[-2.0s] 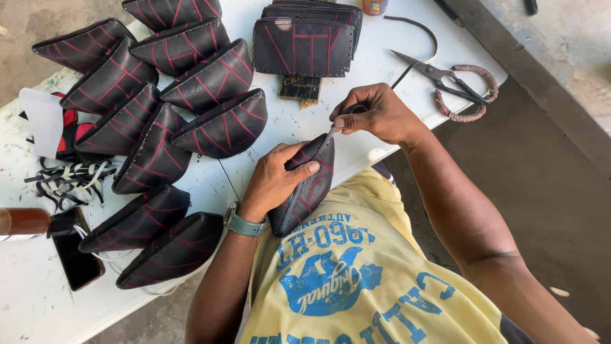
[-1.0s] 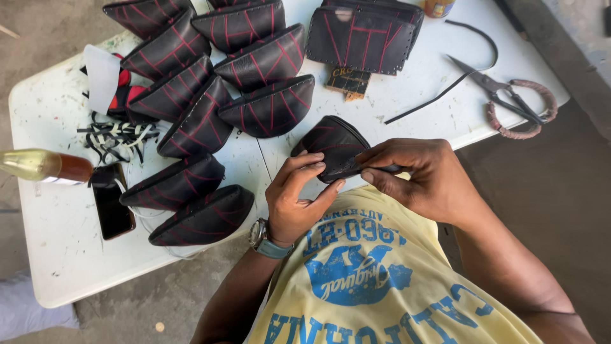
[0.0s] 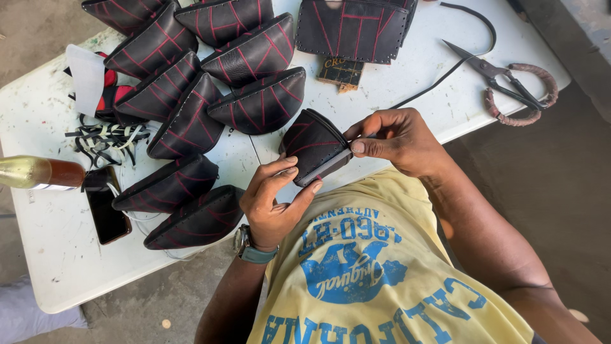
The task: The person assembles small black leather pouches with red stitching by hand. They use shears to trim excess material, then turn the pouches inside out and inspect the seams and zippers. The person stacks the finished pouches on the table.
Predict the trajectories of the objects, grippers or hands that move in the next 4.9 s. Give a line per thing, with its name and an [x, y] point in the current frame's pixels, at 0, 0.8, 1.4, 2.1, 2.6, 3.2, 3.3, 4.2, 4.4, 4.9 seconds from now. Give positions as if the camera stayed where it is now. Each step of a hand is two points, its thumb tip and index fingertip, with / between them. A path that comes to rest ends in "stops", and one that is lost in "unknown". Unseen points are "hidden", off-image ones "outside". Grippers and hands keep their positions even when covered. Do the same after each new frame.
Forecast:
black leather pouch with red stitching: [316, 146] [316, 147] [333, 198] [337, 200] [339, 205] [409, 138] [414, 136] [428, 142] [422, 207] [298, 73]
shears with wrapped handles: [500, 79] [500, 79] [500, 79] [491, 65] outside [555, 144] [562, 145] [574, 140] [589, 120] [557, 71]
long thin black leather strip with pale underside: [464, 61] [464, 61] [464, 61] [464, 61] [492, 20] [533, 12] stops
short gray-black leather trim strip: [329, 166] [326, 163] [341, 179] [361, 200] [356, 217] [420, 137] [426, 136] [439, 152] [418, 214] [301, 58]
left hand: [318, 182]/[293, 170] [317, 183]/[292, 172] [332, 165]/[313, 128] [343, 226]/[349, 191] [334, 237]/[341, 213] [398, 142]/[412, 129] [403, 140]/[417, 127] [426, 136]/[438, 123] [401, 187]/[419, 180] [224, 97]/[247, 64]
right hand: [355, 146]/[360, 143] [351, 141]/[346, 114] [348, 228]/[311, 145] [508, 90]/[507, 56] outside [538, 168]/[537, 141] [537, 172]/[533, 143] [517, 169]/[526, 144] [545, 142]/[547, 143] [527, 105]/[539, 89]

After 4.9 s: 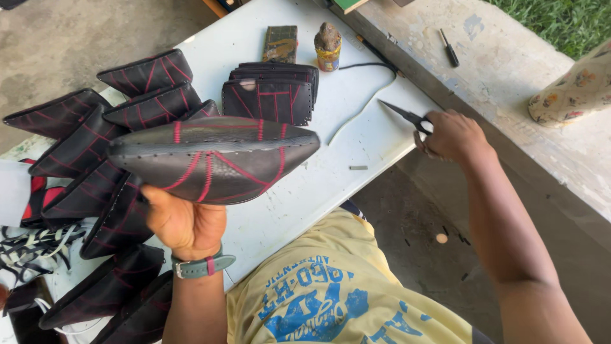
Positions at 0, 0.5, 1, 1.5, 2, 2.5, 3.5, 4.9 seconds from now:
black leather pouch with red stitching: [216, 159] [212, 183] [248, 187] [250, 186] [257, 193] [253, 185] [252, 196] [259, 196]
shears with wrapped handles: [418, 122] [385, 110] stops
long thin black leather strip with pale underside: [384, 88] [341, 73] [337, 85] stops
left hand: [147, 195]/[166, 160] [169, 209]/[172, 178] [223, 214]/[236, 179] [261, 199]/[270, 191] [255, 190]/[270, 170] [269, 194]/[278, 174] [241, 184]/[269, 168] [271, 200]/[270, 179]
right hand: [422, 141]/[427, 127] [366, 171]/[351, 163] [346, 150]/[328, 126] [281, 118]/[230, 144] [289, 155]/[251, 151] [282, 165]/[258, 146] [254, 200]/[244, 158] [289, 164]/[258, 165]

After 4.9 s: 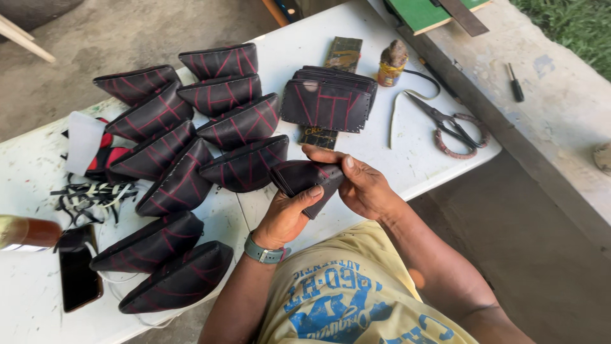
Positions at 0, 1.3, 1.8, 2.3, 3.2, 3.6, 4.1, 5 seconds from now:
black leather pouch with red stitching: [308, 183] [307, 170] [302, 185] [297, 184] [306, 192] [301, 189] [309, 187] [310, 181]
left hand: [317, 191]/[319, 171] [339, 201]/[334, 194] [336, 212]/[328, 202] [335, 213]/[322, 211] [344, 222]/[334, 213] [333, 220]/[332, 217] [309, 200]/[321, 162] [324, 194]/[328, 170]
right hand: [347, 157]/[315, 155] [356, 198]/[347, 166] [339, 221]/[318, 206] [334, 221]/[322, 210] [348, 231]/[332, 223] [325, 225]/[318, 219] [346, 182]/[333, 152] [345, 159]/[322, 141]

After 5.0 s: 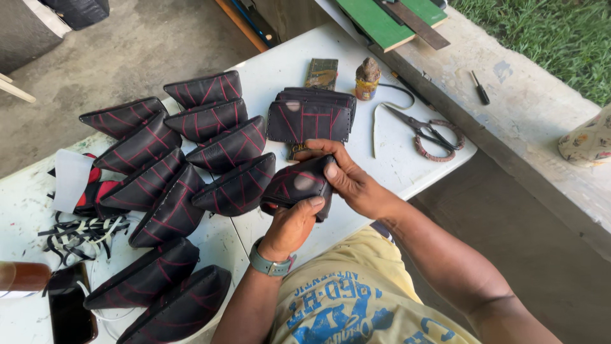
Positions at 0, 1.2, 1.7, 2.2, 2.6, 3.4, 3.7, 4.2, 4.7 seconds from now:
black leather pouch with red stitching: [300, 188] [298, 185] [295, 196] [305, 204] [314, 222] [313, 209] [326, 208] [311, 213] [310, 216]
left hand: [315, 200]/[317, 176] [298, 180]/[316, 178] [293, 178]/[312, 180] [316, 198]/[313, 202] [336, 204]/[339, 203] [322, 195]/[324, 195] [337, 217]/[336, 215] [325, 199]/[328, 199] [313, 219]/[312, 218]
right hand: [332, 163]/[308, 148] [313, 179]/[306, 157] [310, 183]/[309, 163] [325, 176]/[315, 170] [329, 169]/[321, 173] [332, 177]/[326, 170] [335, 180]/[328, 177] [325, 178]/[319, 172] [325, 181]/[316, 175]

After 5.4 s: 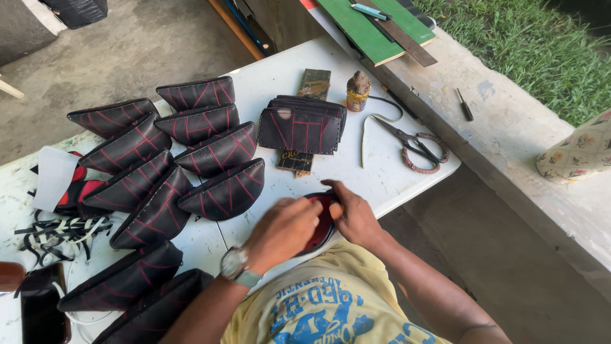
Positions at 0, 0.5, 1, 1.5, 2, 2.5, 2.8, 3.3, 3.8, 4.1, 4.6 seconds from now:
black leather pouch with red stitching: [318, 223] [317, 227] [318, 233] [318, 233] [316, 226] [318, 226] [310, 216] [312, 224] [319, 231] [316, 240] [324, 221]
left hand: [308, 226]/[310, 218] [287, 220]/[294, 207] [266, 222]/[268, 202] [256, 225]/[261, 206] [268, 230]/[268, 206] [278, 216]/[287, 207] [259, 215]/[274, 201] [277, 225]/[284, 215] [279, 231]/[276, 214] [297, 240]/[303, 231] [324, 217]/[326, 216]
right hand: [326, 201]/[324, 181] [306, 239]/[308, 243] [310, 248]/[314, 246] [313, 239]/[311, 235] [305, 239]/[311, 238] [317, 237]/[316, 235] [312, 229]/[311, 229] [320, 224]/[322, 220] [319, 235]/[311, 223] [325, 222]/[313, 200] [313, 189]/[306, 177]

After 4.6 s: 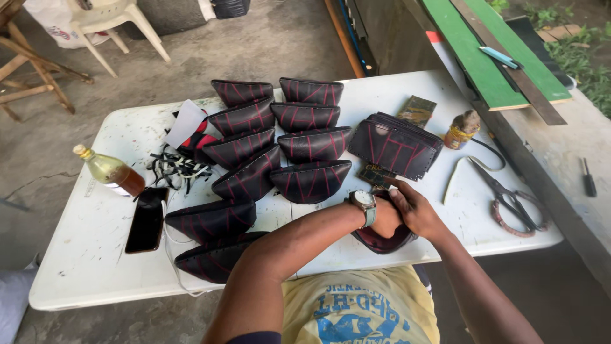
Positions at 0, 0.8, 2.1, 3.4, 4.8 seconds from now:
black leather pouch with red stitching: [386, 227] [383, 226] [380, 220] [372, 215] [412, 196]
left hand: [384, 226]/[385, 226] [372, 239]/[369, 235] [379, 231]/[371, 216] [354, 195]/[361, 190] [360, 197]/[363, 181]
right hand: [391, 191]/[385, 179] [383, 200]/[379, 196] [384, 194]/[387, 181] [373, 231]/[374, 231] [414, 233]/[417, 231]

